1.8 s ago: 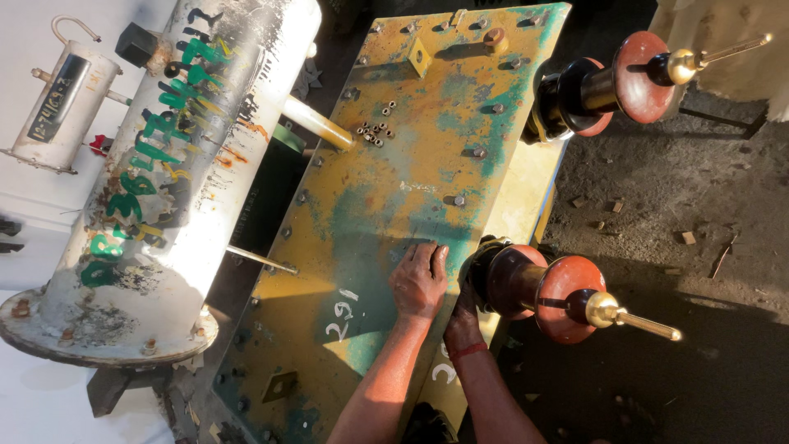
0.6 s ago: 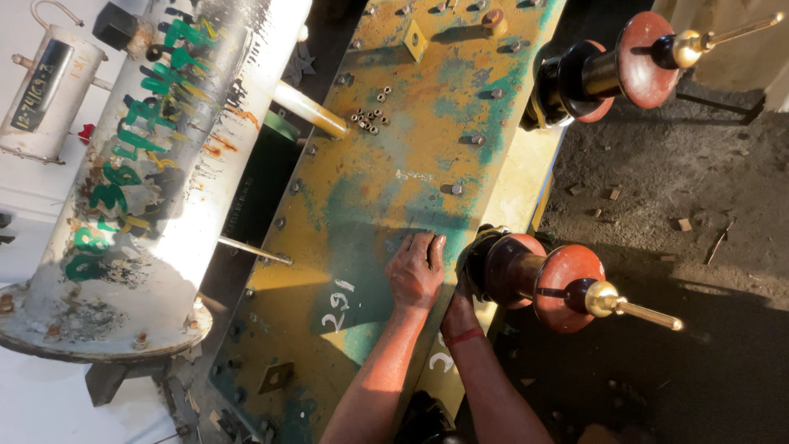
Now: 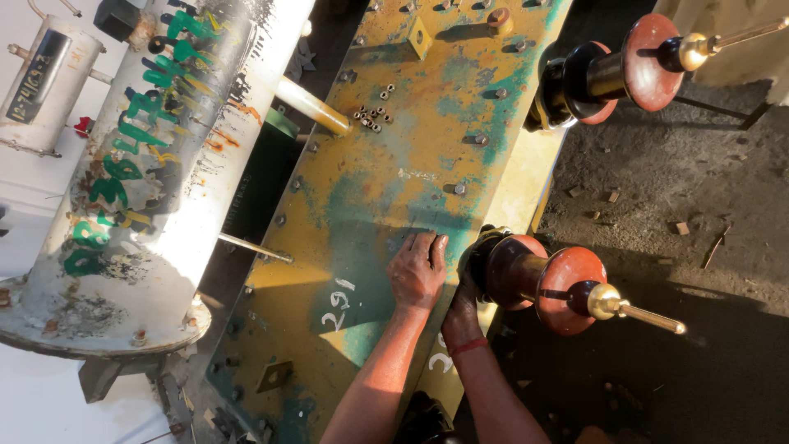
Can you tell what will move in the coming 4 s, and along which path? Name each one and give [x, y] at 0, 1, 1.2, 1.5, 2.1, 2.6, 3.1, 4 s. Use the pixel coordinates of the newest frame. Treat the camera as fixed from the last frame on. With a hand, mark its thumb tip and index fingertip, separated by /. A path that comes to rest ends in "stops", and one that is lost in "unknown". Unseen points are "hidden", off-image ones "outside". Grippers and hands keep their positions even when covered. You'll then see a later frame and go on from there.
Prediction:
right hand: [468, 261]/[440, 256] [468, 259]/[438, 254] [467, 258]/[437, 254] [468, 259]/[439, 254] [468, 250]/[435, 246] [471, 251]/[440, 240] [470, 252]/[445, 246] [468, 255]/[441, 252]

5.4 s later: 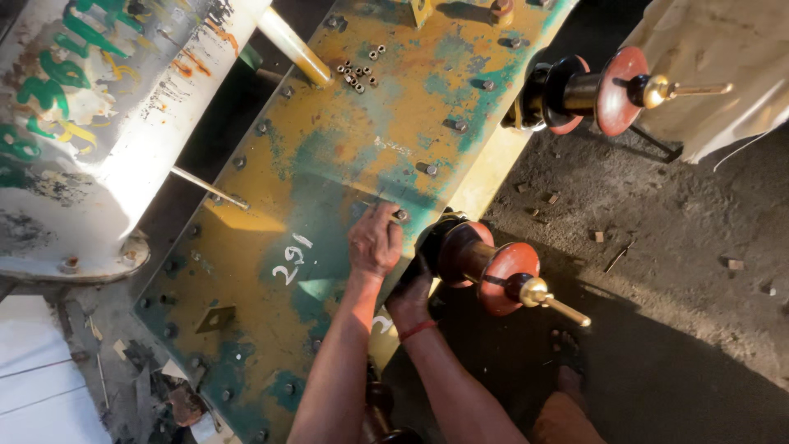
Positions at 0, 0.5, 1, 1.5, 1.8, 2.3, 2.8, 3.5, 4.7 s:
small metal nut: [401, 216] [453, 268] hidden hidden hidden hidden hidden hidden hidden
left hand: [392, 215]/[393, 209] [431, 272]/[444, 264] [450, 203]/[492, 209] [414, 130]/[412, 143] [416, 119]/[411, 130] stops
right hand: [417, 251]/[399, 238] [481, 271]/[469, 254] [494, 235]/[476, 222] [459, 177]/[453, 181] [445, 188]/[432, 193] [445, 197]/[432, 202] [445, 182]/[431, 190] [441, 176]/[428, 184] [436, 176]/[423, 185]

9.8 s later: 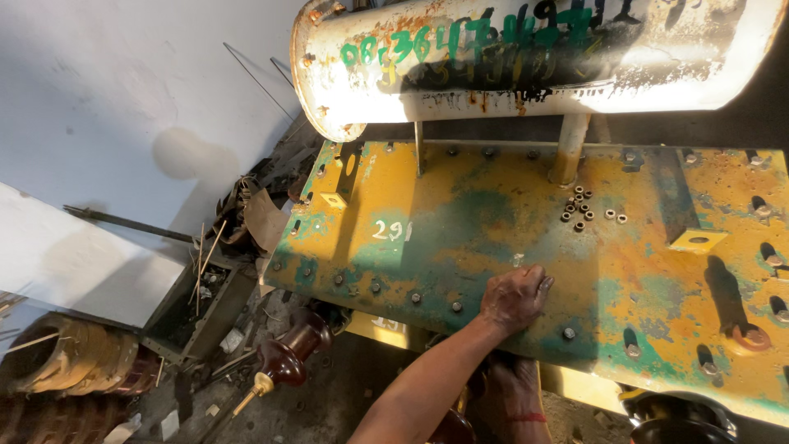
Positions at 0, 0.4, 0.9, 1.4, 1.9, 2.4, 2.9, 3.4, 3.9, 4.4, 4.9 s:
left hand: [551, 281]/[537, 285] [552, 280]/[539, 282] [554, 280]/[539, 283] [554, 286]/[546, 288] [548, 347]/[563, 383] [626, 302]/[609, 297] stops

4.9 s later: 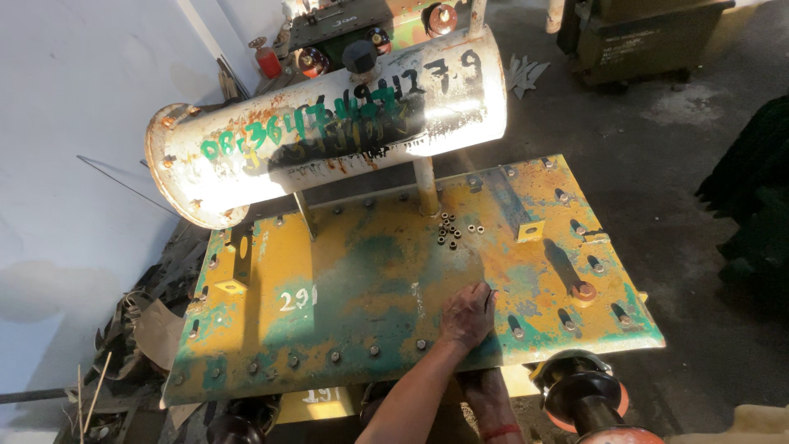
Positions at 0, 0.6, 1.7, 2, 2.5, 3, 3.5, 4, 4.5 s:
right hand: [486, 339]/[473, 327] [477, 341]/[466, 330] [471, 340]/[458, 333] [468, 340]/[458, 332] [469, 348]/[460, 342] [473, 344]/[462, 332] [469, 344]/[460, 335] [471, 342]/[461, 340] [471, 341]/[460, 332]

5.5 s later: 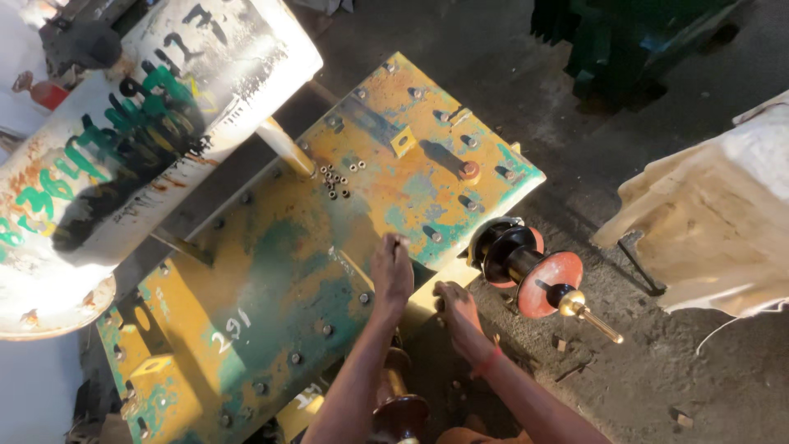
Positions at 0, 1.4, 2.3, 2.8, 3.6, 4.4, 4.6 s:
left hand: [400, 242]/[402, 240] [443, 190]/[436, 190] [448, 186]/[443, 185] stops
right hand: [437, 281]/[433, 291] [445, 246]/[437, 237] [443, 244]/[433, 240] [442, 247]/[431, 241] [441, 247]/[436, 241] [442, 242]/[432, 238] [443, 241]/[435, 234]

